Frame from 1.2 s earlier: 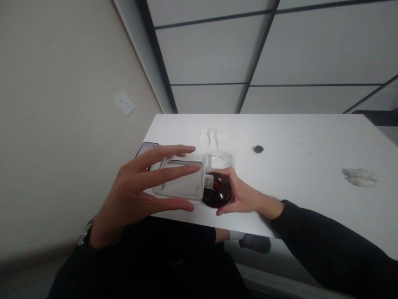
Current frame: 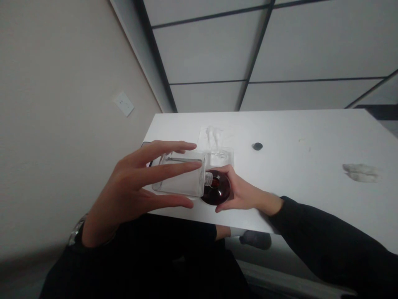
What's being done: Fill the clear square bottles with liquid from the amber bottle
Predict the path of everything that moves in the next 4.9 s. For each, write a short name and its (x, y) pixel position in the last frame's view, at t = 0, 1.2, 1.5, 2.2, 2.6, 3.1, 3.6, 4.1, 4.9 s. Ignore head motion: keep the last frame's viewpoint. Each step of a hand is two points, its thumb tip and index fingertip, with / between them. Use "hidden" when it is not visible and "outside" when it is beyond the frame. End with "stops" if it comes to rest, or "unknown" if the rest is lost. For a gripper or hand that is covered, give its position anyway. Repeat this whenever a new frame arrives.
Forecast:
clear square glass bottle: (180, 176) (185, 177) (186, 177) (189, 177) (192, 177) (197, 178) (201, 179) (207, 180) (223, 181)
left hand: (192, 197)/(202, 168) (198, 200)/(203, 172) (198, 199)/(205, 172) (198, 195)/(211, 173) (202, 196)/(215, 175) (203, 193)/(217, 174) (206, 189)/(221, 173) (211, 191)/(221, 177) (220, 192)/(232, 184)

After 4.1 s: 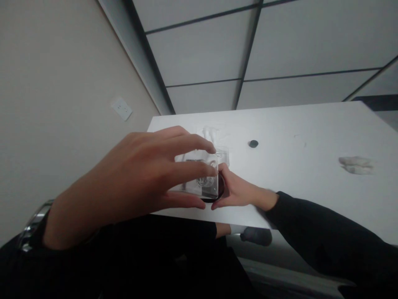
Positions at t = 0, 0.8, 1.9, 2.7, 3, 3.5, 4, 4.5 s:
clear square glass bottle: (198, 179) (213, 179) (223, 185) (221, 184) (214, 181) (190, 173) (174, 162) (191, 160)
amber bottle: (215, 186) (217, 191) hidden hidden (215, 191) (210, 186) (225, 187) (254, 190)
left hand: (201, 189)/(211, 176) (209, 190)/(221, 182) (225, 193)/(223, 182) (229, 189)/(227, 179) (245, 185)/(226, 170) (193, 191)/(206, 162) (175, 169)/(170, 143) (188, 165)/(185, 143)
right hand: (210, 212)/(204, 171) (209, 210)/(203, 171) (208, 209)/(204, 181) (208, 209)/(204, 179) (209, 211)/(202, 176) (211, 211)/(203, 172) (221, 211)/(227, 173) (243, 204)/(262, 179)

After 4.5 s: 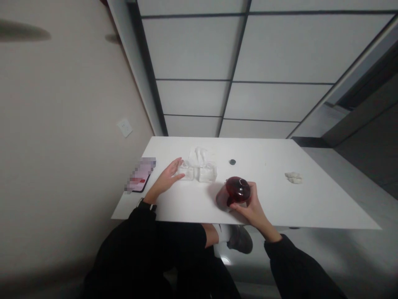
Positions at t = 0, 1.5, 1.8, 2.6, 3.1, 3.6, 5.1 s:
clear square glass bottle: (208, 173) (215, 173) (241, 173) (247, 185) (242, 187) (243, 186) (246, 184)
amber bottle: (236, 193) (217, 194) stops
left hand: (186, 175)/(182, 158) (221, 211)/(213, 184) (217, 211)/(210, 186) stops
right hand: (228, 203)/(240, 185) (215, 181)/(220, 166) (237, 182)/(244, 162) (243, 195)/(246, 166) (237, 194)/(235, 167) (235, 194)/(231, 168) (237, 193)/(228, 168)

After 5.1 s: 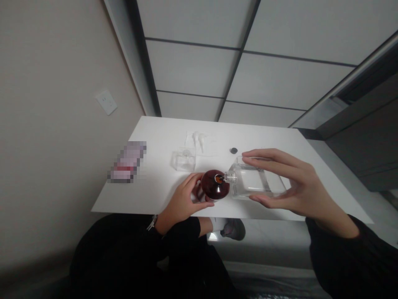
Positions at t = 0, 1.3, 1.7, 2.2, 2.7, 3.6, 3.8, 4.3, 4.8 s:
right hand: (246, 192)/(241, 161) (248, 192)/(238, 161) (249, 191)/(238, 161) (249, 191)/(236, 161) (248, 190)/(234, 163) (244, 188)/(226, 162) stops

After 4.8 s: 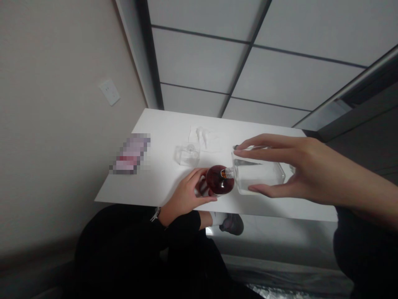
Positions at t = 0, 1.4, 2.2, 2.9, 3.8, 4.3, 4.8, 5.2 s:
clear square glass bottle: (258, 173) (251, 171) (245, 170) (241, 173) (240, 174) (257, 173) (216, 155) (208, 154)
right hand: (247, 183)/(231, 158) (236, 177)/(227, 160) (229, 178)/(222, 158) (214, 173)/(218, 159) (216, 181)/(223, 166) (247, 177)/(232, 149) (218, 163)/(219, 143) (212, 165)/(217, 142)

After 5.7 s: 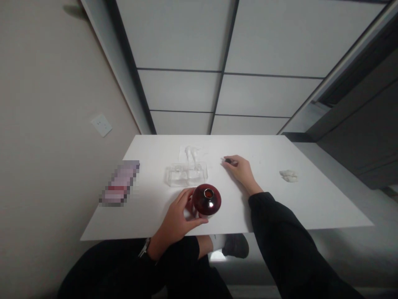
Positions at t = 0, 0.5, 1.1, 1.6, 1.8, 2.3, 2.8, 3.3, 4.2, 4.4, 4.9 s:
clear square glass bottle: (177, 176) (177, 176) (179, 177) (182, 204) (198, 209) (202, 209) stops
amber bottle: (206, 200) (211, 200) (217, 201) (233, 205) (233, 205) (230, 203) (231, 201) stops
small black bottle cap: (228, 160) (234, 178) (234, 179) (234, 179) (234, 179) (234, 179) (234, 179) (234, 179) (234, 179) (234, 179) hidden
left hand: (206, 220)/(200, 191) (211, 219)/(204, 191) (184, 185)/(176, 159) (188, 215)/(182, 191) (200, 223)/(196, 194) (202, 227)/(197, 197) stops
right hand: (223, 161)/(224, 159) (230, 180)/(231, 175) (202, 216)/(220, 181) (220, 218)/(235, 193) (225, 218)/(234, 191) (228, 213)/(229, 187) (232, 207)/(229, 186) (236, 203)/(228, 186) (238, 200)/(227, 185) stops

